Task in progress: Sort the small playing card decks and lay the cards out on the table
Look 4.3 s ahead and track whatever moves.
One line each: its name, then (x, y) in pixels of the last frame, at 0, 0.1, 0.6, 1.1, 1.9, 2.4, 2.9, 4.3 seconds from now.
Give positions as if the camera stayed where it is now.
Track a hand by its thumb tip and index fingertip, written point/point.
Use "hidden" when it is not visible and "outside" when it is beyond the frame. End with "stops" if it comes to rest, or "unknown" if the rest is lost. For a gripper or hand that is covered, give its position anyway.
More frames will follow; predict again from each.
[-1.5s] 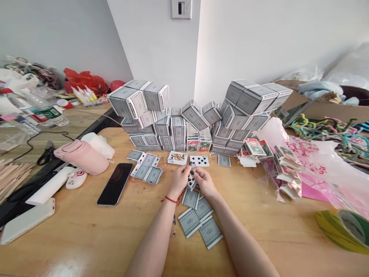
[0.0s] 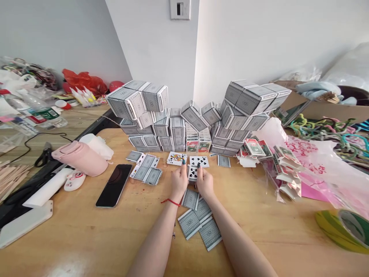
left hand: (186, 165)/(187, 178) (189, 167)/(190, 177) (189, 166)/(188, 171) (189, 165)/(191, 171) (194, 169)/(192, 174) (190, 168)/(191, 162) (187, 167)/(190, 162) (187, 167)/(191, 163)
right hand: (200, 167)/(198, 179) (203, 166)/(200, 176) (198, 167)/(199, 174) (200, 167)/(198, 175) (201, 167)/(198, 172) (198, 169)/(197, 165) (200, 167)/(195, 165) (191, 172)/(193, 168)

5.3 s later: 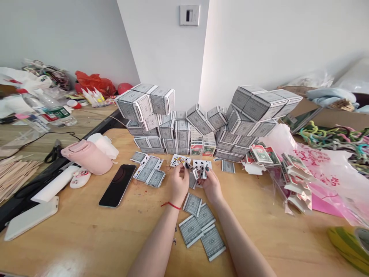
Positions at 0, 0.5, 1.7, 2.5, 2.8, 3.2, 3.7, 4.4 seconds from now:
left hand: (187, 169)/(187, 167) (189, 171)/(188, 168) (195, 184)/(194, 187) (194, 182)/(193, 186) (195, 183)/(194, 186) (196, 182)/(195, 187) (196, 183)/(196, 184) (194, 172)/(192, 174)
right hand: (206, 170)/(202, 169) (208, 171)/(207, 169) (200, 173)/(200, 168) (199, 174)/(198, 172) (200, 174)/(201, 171) (199, 173)/(201, 171) (201, 174)/(206, 169) (196, 178)/(202, 163)

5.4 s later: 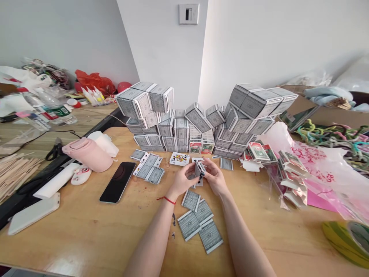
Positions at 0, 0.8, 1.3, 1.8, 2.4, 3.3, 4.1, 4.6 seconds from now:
left hand: (200, 179)/(198, 164) (200, 179)/(199, 165) (198, 180)/(199, 165) (198, 181)/(200, 166) (198, 180)/(199, 165) (194, 176)/(196, 162) (194, 172)/(193, 159) (196, 171)/(195, 177)
right hand: (203, 174)/(205, 160) (206, 171)/(203, 161) (204, 171)/(201, 168) (203, 170)/(201, 172) (205, 169)/(203, 176) (199, 174)/(199, 169) (202, 171)/(203, 171) (201, 169)/(202, 177)

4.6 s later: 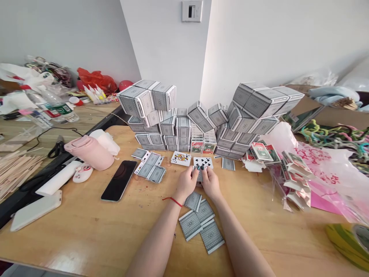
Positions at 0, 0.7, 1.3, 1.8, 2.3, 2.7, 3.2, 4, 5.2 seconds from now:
folded spade cards with grey backs: (199, 175) (198, 176) (186, 163) (184, 174) hidden hidden hidden hidden hidden
folded grey-backed card square: hidden hidden (190, 179) (191, 179) (216, 164) (219, 167) (221, 169) stops
black-suit number card: (203, 162) (203, 162) (203, 162) (203, 162) (203, 162) (203, 162) (201, 163) (198, 168) (195, 169)
left hand: (198, 170)/(196, 177) (196, 167)/(193, 180) (181, 161)/(183, 168) (178, 165)/(182, 166) (192, 174)/(195, 172) (184, 168)/(187, 159) (188, 168)/(189, 162) (182, 166)/(184, 161) (189, 163)/(189, 166)
right hand: (203, 169)/(203, 176) (201, 169)/(202, 180) (207, 167)/(206, 172) (191, 185)/(193, 171) (212, 167)/(222, 161) (215, 169)/(223, 162) (206, 171)/(201, 167) (209, 170)/(203, 169) (204, 169)/(203, 169)

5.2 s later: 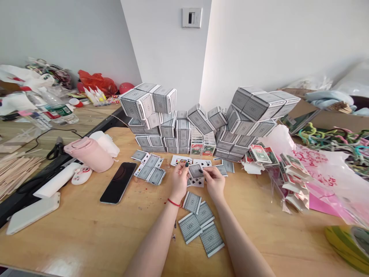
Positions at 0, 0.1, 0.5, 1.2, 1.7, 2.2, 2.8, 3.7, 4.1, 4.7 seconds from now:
black-suit face card: (186, 165) (185, 166) (189, 164) (195, 159) (192, 163) (192, 164) (200, 174) (199, 169) stops
black-suit number card: (195, 171) (194, 172) (193, 171) (205, 163) (199, 166) (199, 166) (196, 163) (208, 166) stops
left hand: (188, 165)/(189, 167) (187, 164)/(186, 168) (186, 164)/(186, 166) (190, 166)/(188, 168) (194, 168)/(193, 170) (194, 169)/(193, 173) (190, 174)/(199, 170) (193, 170)/(192, 167) stops

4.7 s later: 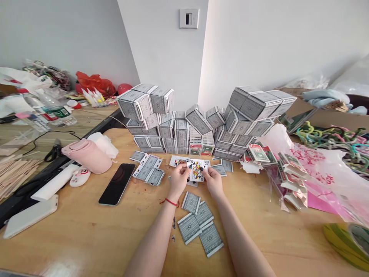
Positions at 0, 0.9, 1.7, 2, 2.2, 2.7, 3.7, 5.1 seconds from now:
left hand: (191, 169)/(190, 168) (190, 170)/(192, 169) (194, 174)/(195, 168) (195, 173)/(196, 171) (196, 172)/(195, 175) (193, 170)/(191, 176) (188, 168)/(188, 180) (197, 175)/(196, 182)

